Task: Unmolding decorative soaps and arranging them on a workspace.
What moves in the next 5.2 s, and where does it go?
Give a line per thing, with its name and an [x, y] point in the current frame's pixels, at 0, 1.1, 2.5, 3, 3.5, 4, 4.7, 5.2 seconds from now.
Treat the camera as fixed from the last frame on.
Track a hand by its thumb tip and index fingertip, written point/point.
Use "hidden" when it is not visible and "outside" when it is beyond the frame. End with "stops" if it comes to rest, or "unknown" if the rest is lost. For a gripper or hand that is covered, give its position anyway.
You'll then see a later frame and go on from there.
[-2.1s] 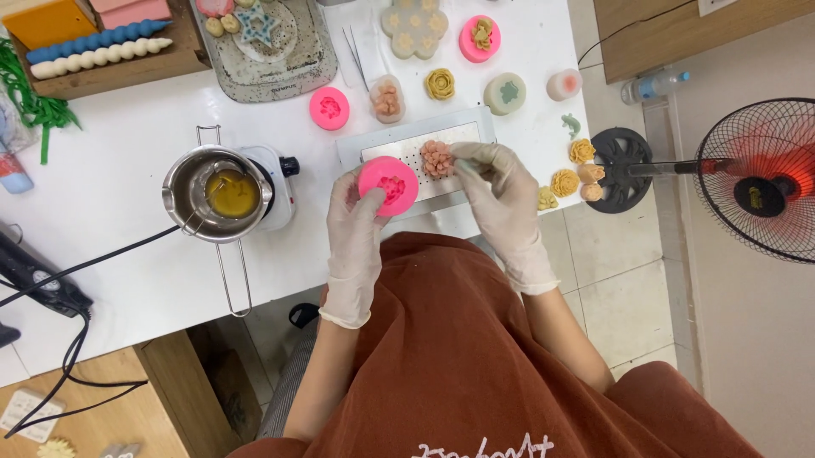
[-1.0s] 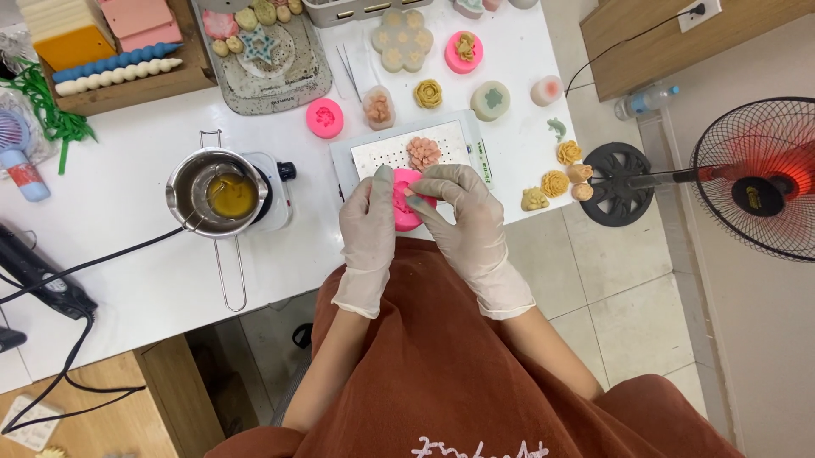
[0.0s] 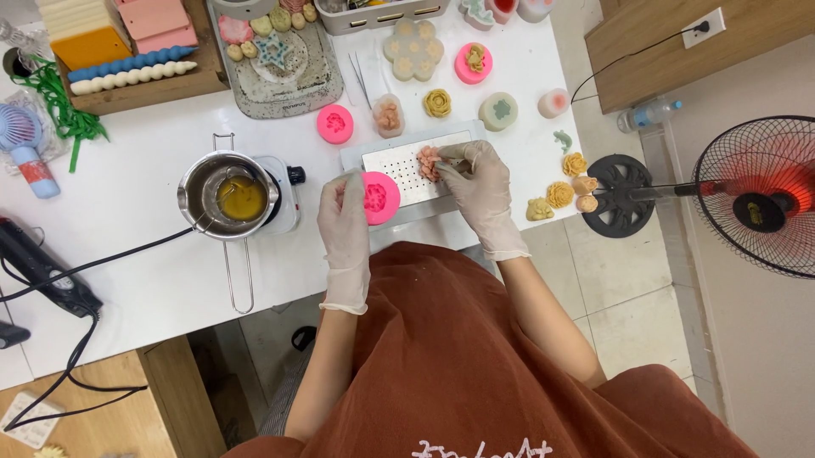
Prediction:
pink round silicone mold with deep flower cavity: [376, 198] [402, 204] [416, 233] [374, 203] [355, 203] [353, 212] [349, 209] [388, 225]
left hand: [356, 180]/[359, 177] [379, 174]/[382, 201] [414, 206]/[413, 215] [353, 188]/[352, 186] [331, 192]/[331, 190] [328, 203]/[332, 203] [325, 200]/[326, 194] [368, 209]/[367, 205]
right hand: [440, 166]/[444, 155] [415, 202]/[419, 172] [426, 242]/[429, 220] [446, 168]/[454, 155] [455, 180]/[456, 161] [421, 204]/[426, 191] [429, 175]/[437, 165] [404, 254]/[426, 178]

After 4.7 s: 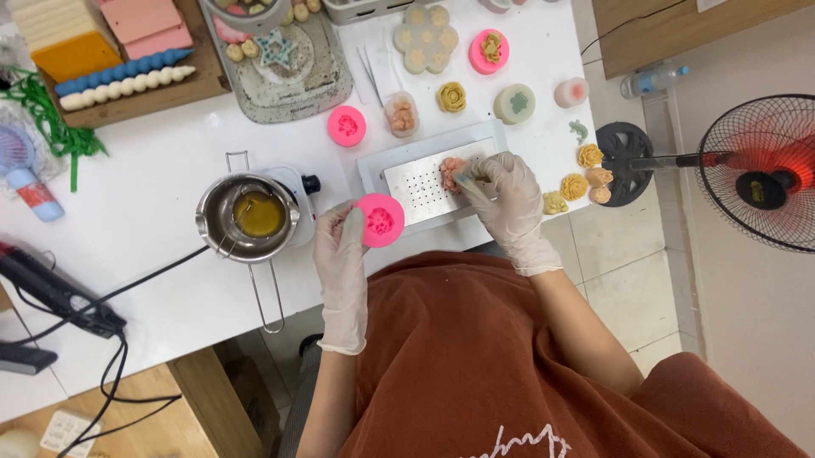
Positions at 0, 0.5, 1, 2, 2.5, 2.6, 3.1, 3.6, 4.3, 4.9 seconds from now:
pink round silicone mold with deep flower cavity: [378, 220] [421, 235] [535, 212] [518, 172] [494, 165] [495, 164] [497, 159] [487, 169] [544, 68] [515, 56]
peach-pink flower soap: [453, 174] [453, 174] [453, 174] [456, 173] [483, 161] [488, 160] [499, 161] [493, 167] [550, 68] [519, 55]
left hand: [355, 213]/[352, 204] [400, 221]/[396, 214] [501, 219]/[479, 202] [466, 183]/[439, 150] [492, 172]/[463, 132] [496, 172]/[469, 131] [506, 179]/[485, 134] [476, 209]/[449, 178] [469, 214]/[442, 192] [458, 222]/[430, 198]
right hand: [460, 182]/[469, 171] [445, 273]/[467, 196] [524, 242]/[534, 180] [509, 199]/[516, 142] [489, 191]/[492, 134] [487, 191]/[491, 134] [493, 178]/[494, 127] [480, 198]/[489, 134] [526, 94]/[549, 44] [514, 84]/[522, 28]

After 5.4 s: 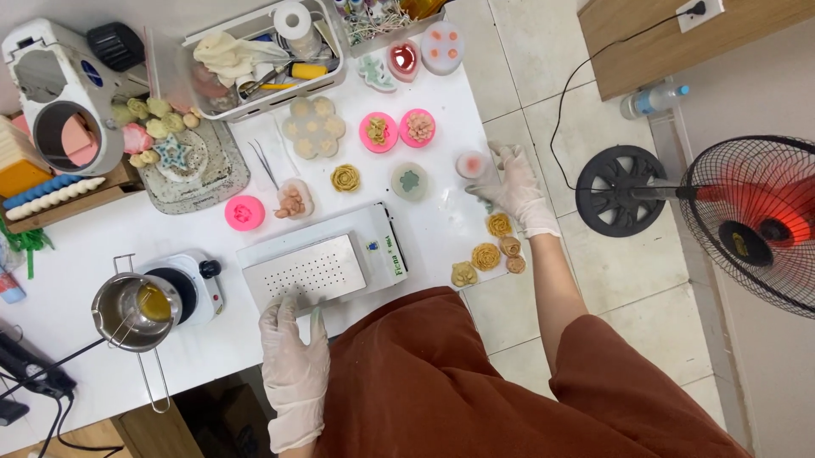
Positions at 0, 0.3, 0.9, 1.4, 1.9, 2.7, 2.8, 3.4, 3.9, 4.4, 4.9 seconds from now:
small translucent mold with pink filling: [471, 164] [473, 163] [464, 86] stops
round translucent mold with green filling: [409, 181] [409, 181] [409, 181] [409, 181] [411, 180] [468, 124] [473, 113] [473, 113] [485, 122] stops
left hand: [317, 315]/[292, 294] [318, 315]/[295, 295] [309, 329]/[284, 307] [305, 316]/[279, 294] [305, 309]/[284, 289] [303, 310]/[279, 290] [304, 309]/[281, 290] [308, 304]/[287, 287] [294, 309]/[270, 291] [274, 305]/[249, 285] [284, 250]/[238, 240]
right hand: [468, 189]/[492, 142] [463, 181]/[478, 146] [450, 106]/[471, 72] [431, 149]/[459, 110] [401, 202]/[417, 155] [444, 141]/[477, 105] [452, 131]/[486, 96] [451, 130]/[492, 87] [349, 163]/[346, 137] [337, 151]/[336, 126] [321, 161]/[312, 125]

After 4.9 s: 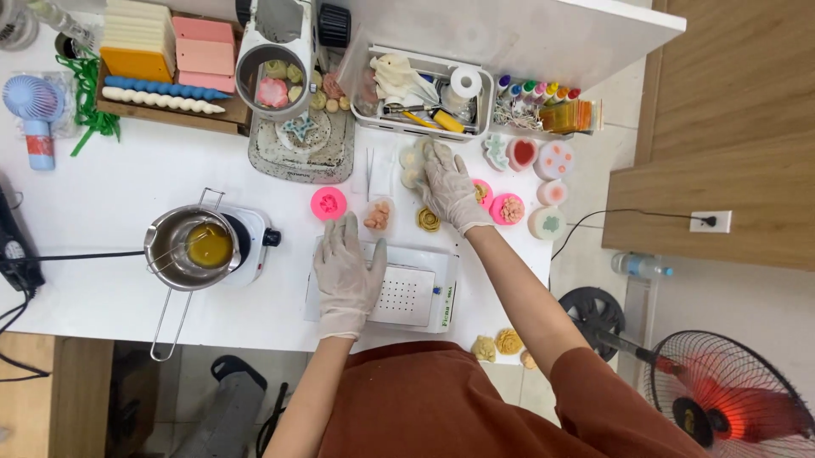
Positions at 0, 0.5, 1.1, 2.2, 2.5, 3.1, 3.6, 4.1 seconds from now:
left hand: [383, 246]/[346, 217] [376, 246]/[348, 221] [373, 244]/[352, 224] [383, 242]/[373, 227] [383, 243]/[374, 228] [383, 246]/[373, 240] [375, 244]/[362, 235] [315, 311]/[295, 291]
right hand: [419, 184]/[428, 153] [405, 191]/[407, 155] [408, 195]/[420, 165] [475, 168]/[498, 142] [474, 170]/[495, 147] [482, 161]/[496, 150] [480, 170]/[491, 151] [333, 209]/[349, 178]

